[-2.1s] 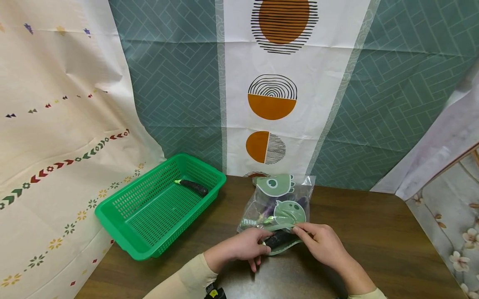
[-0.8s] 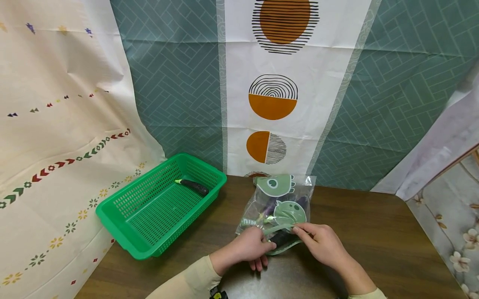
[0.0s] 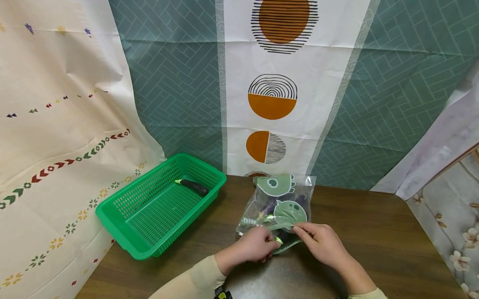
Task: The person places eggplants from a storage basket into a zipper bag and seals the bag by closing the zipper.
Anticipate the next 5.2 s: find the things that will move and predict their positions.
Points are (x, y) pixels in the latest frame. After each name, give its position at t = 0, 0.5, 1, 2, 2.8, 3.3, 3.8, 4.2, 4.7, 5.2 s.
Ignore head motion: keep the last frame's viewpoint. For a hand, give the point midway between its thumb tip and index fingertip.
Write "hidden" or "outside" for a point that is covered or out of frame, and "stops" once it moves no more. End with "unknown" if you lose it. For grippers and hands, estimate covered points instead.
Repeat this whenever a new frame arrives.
left hand: (274, 251) (278, 251) (284, 250) (280, 250) (258, 224) (233, 195) (213, 178) (204, 178) (197, 184) (194, 187)

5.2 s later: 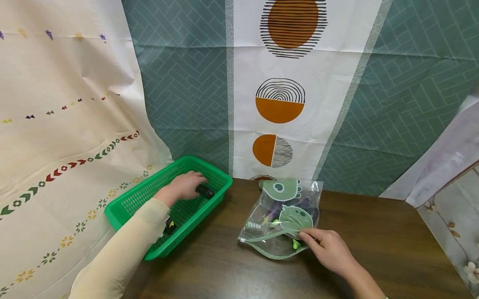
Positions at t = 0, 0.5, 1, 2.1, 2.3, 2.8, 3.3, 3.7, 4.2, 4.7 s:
dark eggplant with green stem: (203, 190) (203, 191) (203, 192) (195, 199) (197, 197) (199, 195) (205, 185) (213, 181) (221, 181) (230, 187)
left hand: (201, 189) (200, 191) (198, 194) (201, 197) (203, 193) (203, 188) (205, 181) (211, 174) (216, 170) (225, 173)

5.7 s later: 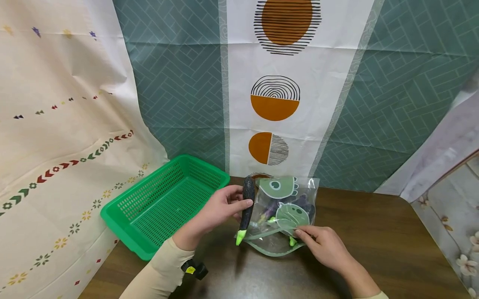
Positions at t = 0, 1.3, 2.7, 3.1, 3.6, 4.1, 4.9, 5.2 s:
dark eggplant with green stem: (247, 209) (265, 240) (269, 259) (269, 259) (268, 253) (271, 248) (272, 241) (272, 238)
left hand: (249, 199) (270, 233) (276, 254) (274, 258) (274, 250) (274, 250) (272, 245) (273, 239)

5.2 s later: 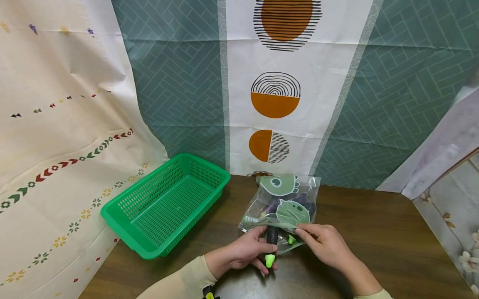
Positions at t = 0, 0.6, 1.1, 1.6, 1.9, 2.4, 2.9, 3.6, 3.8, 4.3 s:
dark eggplant with green stem: (272, 236) (271, 233) (272, 230) (272, 226) (272, 225) (274, 219) (275, 216) (277, 210) stops
left hand: (274, 237) (275, 250) (275, 248) (273, 242) (274, 248) (274, 249) (272, 249) (274, 242) (275, 244) (268, 251)

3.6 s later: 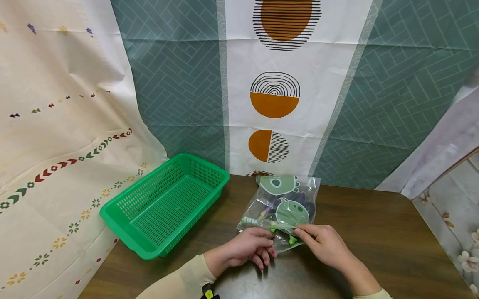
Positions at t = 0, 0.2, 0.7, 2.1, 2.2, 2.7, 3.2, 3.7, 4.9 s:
left hand: (274, 242) (275, 244) (267, 251) (249, 232) (248, 232) (244, 228) stops
right hand: (292, 233) (292, 233) (294, 230) (304, 222) (304, 222) (305, 221) (305, 224) (296, 228) (250, 230)

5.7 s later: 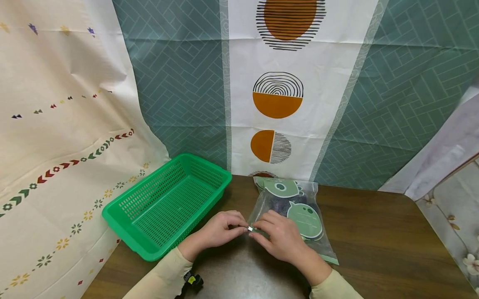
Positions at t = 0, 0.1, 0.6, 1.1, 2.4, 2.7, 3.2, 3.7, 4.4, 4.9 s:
right hand: (248, 233) (248, 232) (249, 231) (248, 231) (258, 234) (260, 235) (264, 237) (270, 239) (279, 240) (287, 240)

